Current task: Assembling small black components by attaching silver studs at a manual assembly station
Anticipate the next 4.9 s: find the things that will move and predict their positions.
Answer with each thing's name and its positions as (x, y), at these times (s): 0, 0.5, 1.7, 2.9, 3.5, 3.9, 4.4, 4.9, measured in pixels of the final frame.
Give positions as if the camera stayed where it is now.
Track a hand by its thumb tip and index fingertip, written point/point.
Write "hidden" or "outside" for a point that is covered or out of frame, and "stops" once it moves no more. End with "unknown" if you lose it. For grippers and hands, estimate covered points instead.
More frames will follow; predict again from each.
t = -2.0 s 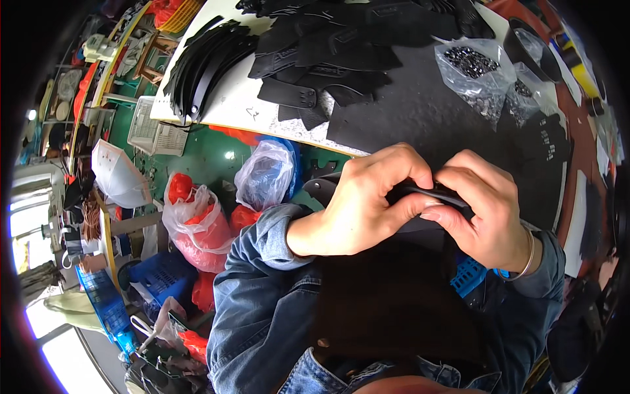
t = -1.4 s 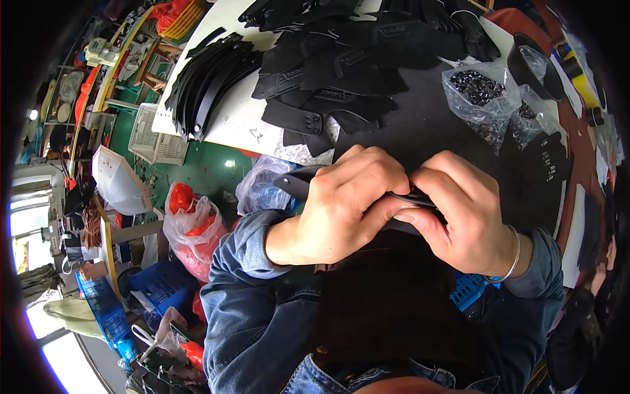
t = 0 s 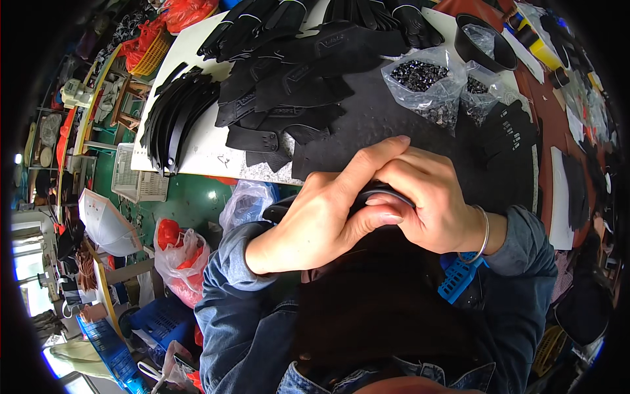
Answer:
black curved leather strap assembly: (374, 193) (307, 106) hidden hidden hidden hidden hidden hidden
black leather panel with buckle: hidden hidden (390, 123) (410, 172) (408, 167) (389, 191) (395, 179) (412, 178)
narrow black leather strap: hidden hidden (499, 148) (402, 174) (401, 173) (376, 177) (394, 188) (423, 193)
left hand: (404, 229)/(389, 137) (258, 133)/(259, 110) (323, 135)/(314, 125) (331, 206)/(351, 181) (337, 190)/(342, 177) (371, 184)/(374, 170) (372, 197)/(370, 181) (375, 210)/(376, 198)
right hand: (364, 205)/(380, 187) (411, 122)/(399, 77) (517, 147)/(517, 139) (461, 78)/(463, 74) (462, 96)/(460, 94) (390, 192)/(398, 187) (389, 158)/(392, 140) (422, 62)/(420, 59)

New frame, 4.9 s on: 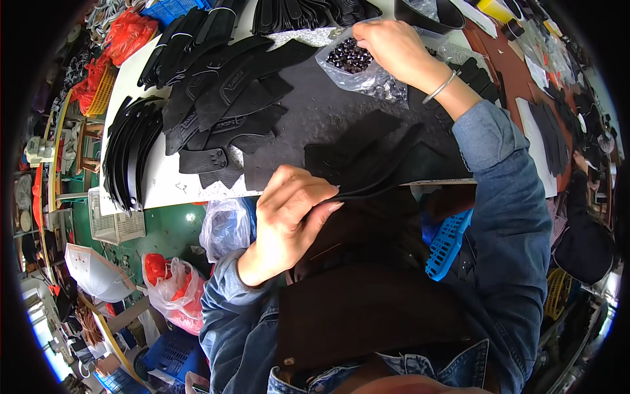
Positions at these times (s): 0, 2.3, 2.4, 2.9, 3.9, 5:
black leather panel with buckle: (369, 163) (333, 185) (334, 184) (331, 180) (336, 205) (350, 223)
narrow black leather strap: (384, 175) (343, 224) (343, 224) (347, 227) (346, 228) (360, 226)
left hand: (338, 204)/(334, 192) (322, 184)/(314, 177) (321, 184)/(314, 176) (313, 174)/(311, 159) (337, 196)/(317, 183) (361, 232)/(341, 215)
right hand: (362, 39)/(360, 36) (413, 43)/(407, 41) (413, 43)/(407, 40) (394, 97)/(391, 86) (331, 165)/(333, 148) (344, 211)/(352, 204)

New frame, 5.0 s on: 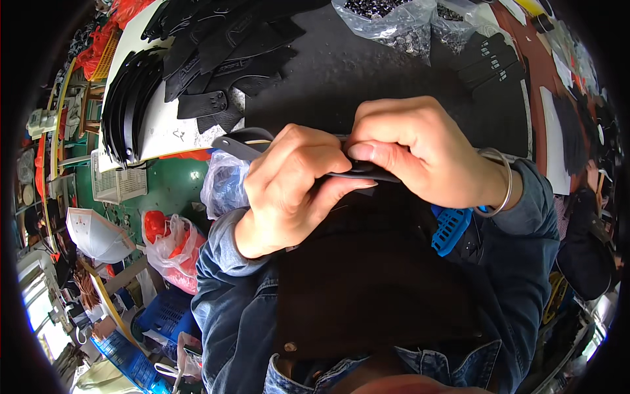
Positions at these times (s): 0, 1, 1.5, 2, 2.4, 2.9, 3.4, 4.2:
black leather panel with buckle: (354, 172) (139, 84) hidden hidden hidden hidden hidden hidden
black leather panel with buckle: hidden (219, 28) (249, 25) (391, 91) (376, 104) (398, 94) (391, 92) (352, 115)
narrow black leather strap: hidden hidden hidden (465, 67) (379, 95) (374, 105) (389, 112) (347, 132)
left hand: (367, 186)/(345, 161) (131, 63)/(121, 61) (224, 41)/(207, 40) (333, 117)/(325, 100) (309, 148)/(321, 124) (312, 150)/(333, 125) (322, 133)/(323, 119) (355, 135)/(357, 102)
right hand: (348, 157)/(358, 152) (400, 111)/(380, 60) (498, 62)/(500, 49) (479, 53)/(469, 43) (434, 79)/(415, 67) (446, 13)/(448, 15) (425, 27)/(421, 26) (361, 129)/(372, 108)

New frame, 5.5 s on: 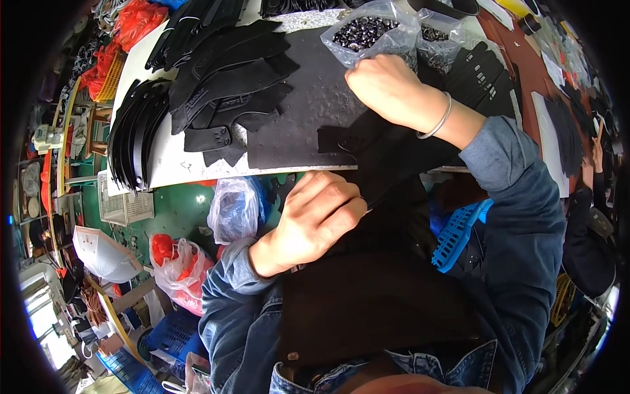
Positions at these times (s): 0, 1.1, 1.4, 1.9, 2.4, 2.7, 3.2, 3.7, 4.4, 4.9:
black leather panel with buckle: (379, 158) (335, 179) (339, 180) (337, 188) (346, 176) (361, 163) (352, 161) (347, 161) (353, 172) (341, 176)
narrow black leather strap: (384, 182) (333, 183) (337, 186) (337, 190) (351, 195) (358, 198) (367, 202) (364, 206) (368, 202) (353, 188)
left hand: (356, 215)/(360, 204) (349, 183)/(333, 169) (351, 185)/(335, 172) (352, 192)/(332, 178) (337, 176)/(325, 146) (341, 172)/(333, 164) (340, 169)/(330, 165) (335, 163)/(338, 146) (348, 186)/(333, 172) (339, 174)/(325, 165)
right hand: (365, 86)/(369, 84) (351, 170)/(360, 163) (348, 165)/(359, 158) (344, 207)/(362, 182) (377, 166)/(380, 155) (422, 36)/(421, 28) (425, 21)/(427, 16) (391, 121)/(390, 102) (380, 166)/(406, 160) (359, 33)/(355, 27)

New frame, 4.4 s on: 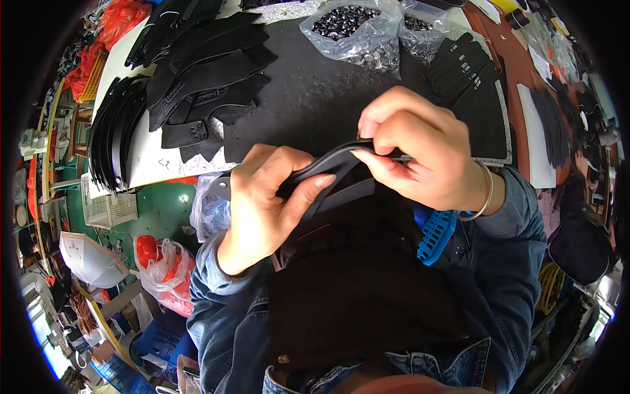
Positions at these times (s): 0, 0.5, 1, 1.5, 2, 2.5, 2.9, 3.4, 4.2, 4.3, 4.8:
black leather panel with buckle: (330, 163) (318, 167) (317, 176) (312, 173) (346, 180) (321, 180) (84, 102) (106, 120) hidden hidden hidden
narrow black leather strap: (346, 194) (332, 180) (328, 191) (326, 191) (356, 188) (335, 210) hidden hidden hidden hidden hidden
black leather panel with buckle: hidden hidden hidden hidden hidden (195, 80) (195, 80) (195, 80) (362, 115) (369, 117) (350, 123)
narrow black leather strap: hidden hidden hidden hidden hidden hidden hidden hidden (441, 72) (448, 72) (351, 129)
left hand: (326, 178)/(310, 164) (317, 166)/(302, 157) (317, 173)/(302, 163) (322, 168)/(305, 161) (348, 192)/(329, 175) (339, 187)/(319, 172) (115, 72)/(101, 71) (166, 77)/(153, 70) (305, 136)/(297, 115) (302, 152)/(300, 124) (284, 160)/(303, 138)
right hand: (358, 155)/(385, 149) (338, 22)/(335, 17) (355, 19)/(351, 16) (347, 29)/(334, 29) (332, 158)/(341, 165) (327, 199)/(332, 164) (311, 145)/(290, 73) (426, 99)/(412, 54) (453, 53)/(451, 47) (461, 50)/(463, 45) (382, 72)/(385, 65)

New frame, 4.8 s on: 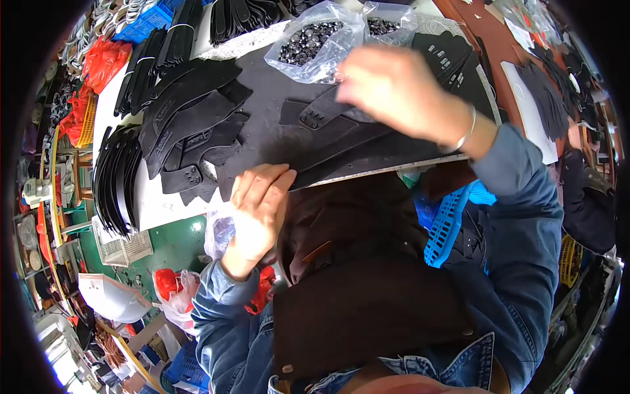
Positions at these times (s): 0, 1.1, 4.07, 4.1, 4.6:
black leather panel with buckle: (335, 143) (324, 150) (297, 183) (301, 189) (324, 186)
narrow black leather strap: (335, 151) (306, 165) hidden hidden (335, 228)
left hand: (278, 190)/(291, 168) (301, 178)/(294, 157) (258, 191)/(218, 165) (282, 191)/(247, 161) (318, 193)/(303, 190)
right hand: (356, 87)/(357, 79) (322, 168)/(327, 155) (353, 166)/(357, 157) (346, 175)/(348, 164) (379, 23)/(377, 20)

